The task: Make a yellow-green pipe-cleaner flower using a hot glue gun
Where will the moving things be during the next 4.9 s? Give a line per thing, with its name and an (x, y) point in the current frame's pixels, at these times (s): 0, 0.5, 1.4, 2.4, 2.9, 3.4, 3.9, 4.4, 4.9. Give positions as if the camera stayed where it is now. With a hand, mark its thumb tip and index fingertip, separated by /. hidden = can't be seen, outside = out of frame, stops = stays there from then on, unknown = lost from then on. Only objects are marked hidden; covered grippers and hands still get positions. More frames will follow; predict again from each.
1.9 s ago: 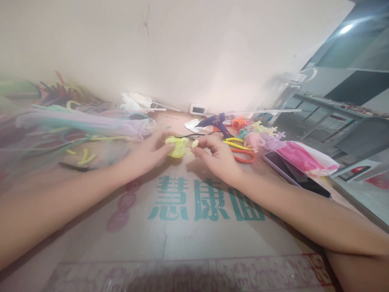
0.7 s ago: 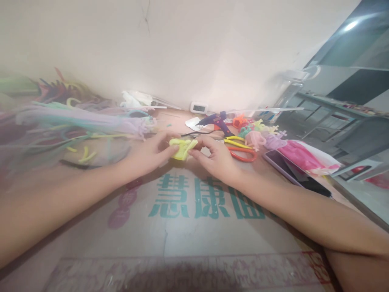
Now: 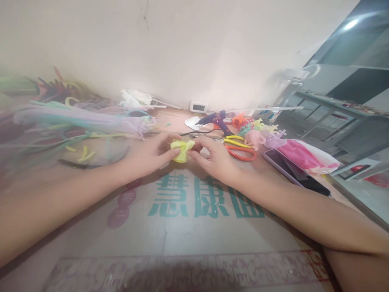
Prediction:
yellow-green pipe-cleaner flower: (182, 151) (179, 147) (178, 147) (178, 143) (179, 144) (182, 151) (181, 152) (180, 146) (177, 136)
right hand: (189, 150)/(190, 154) (188, 153)/(187, 154) (188, 152)/(183, 153) (191, 149)/(183, 149) (191, 150)/(183, 151) (188, 147)/(187, 141) (187, 150)/(189, 152) (189, 147)/(191, 147) (182, 156)/(181, 157)

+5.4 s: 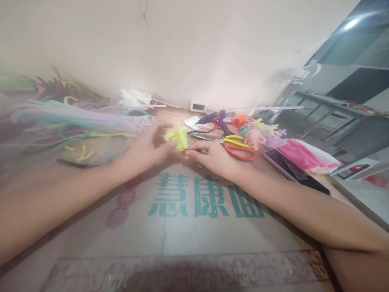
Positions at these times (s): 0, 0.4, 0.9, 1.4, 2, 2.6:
right hand: (185, 153)/(182, 157) (186, 158)/(188, 161) (188, 151)/(190, 155) (188, 151)/(189, 158) (189, 150)/(183, 146) (186, 152)/(187, 151)

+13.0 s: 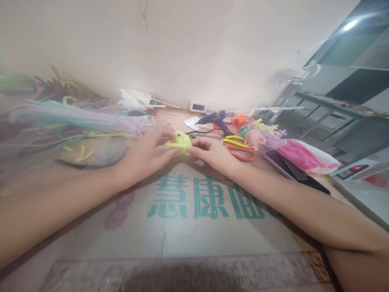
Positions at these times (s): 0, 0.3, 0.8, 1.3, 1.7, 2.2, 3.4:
right hand: (186, 150)/(188, 152) (185, 151)/(190, 152) (185, 151)/(186, 153) (184, 154)/(186, 155) (185, 153)/(188, 155) (186, 151)/(191, 153) (189, 147)/(184, 145)

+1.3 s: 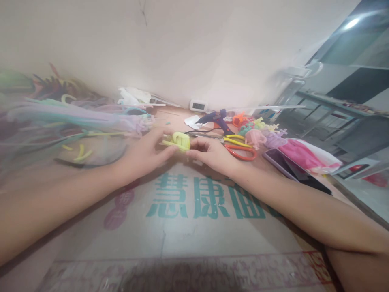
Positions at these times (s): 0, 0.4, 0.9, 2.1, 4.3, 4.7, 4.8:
right hand: (184, 153)/(186, 154) (185, 152)/(188, 155) (186, 150)/(191, 153) (189, 146)/(184, 144) (188, 146)/(193, 151) (193, 152)/(195, 151) (197, 153)/(197, 153)

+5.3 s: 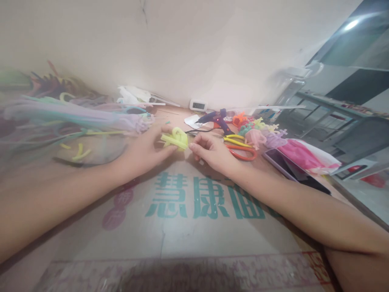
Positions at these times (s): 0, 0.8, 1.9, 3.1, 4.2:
right hand: (187, 145)/(195, 150) (197, 154)/(196, 154) (196, 153)/(193, 151) (184, 153)/(190, 156) (183, 154)/(185, 154)

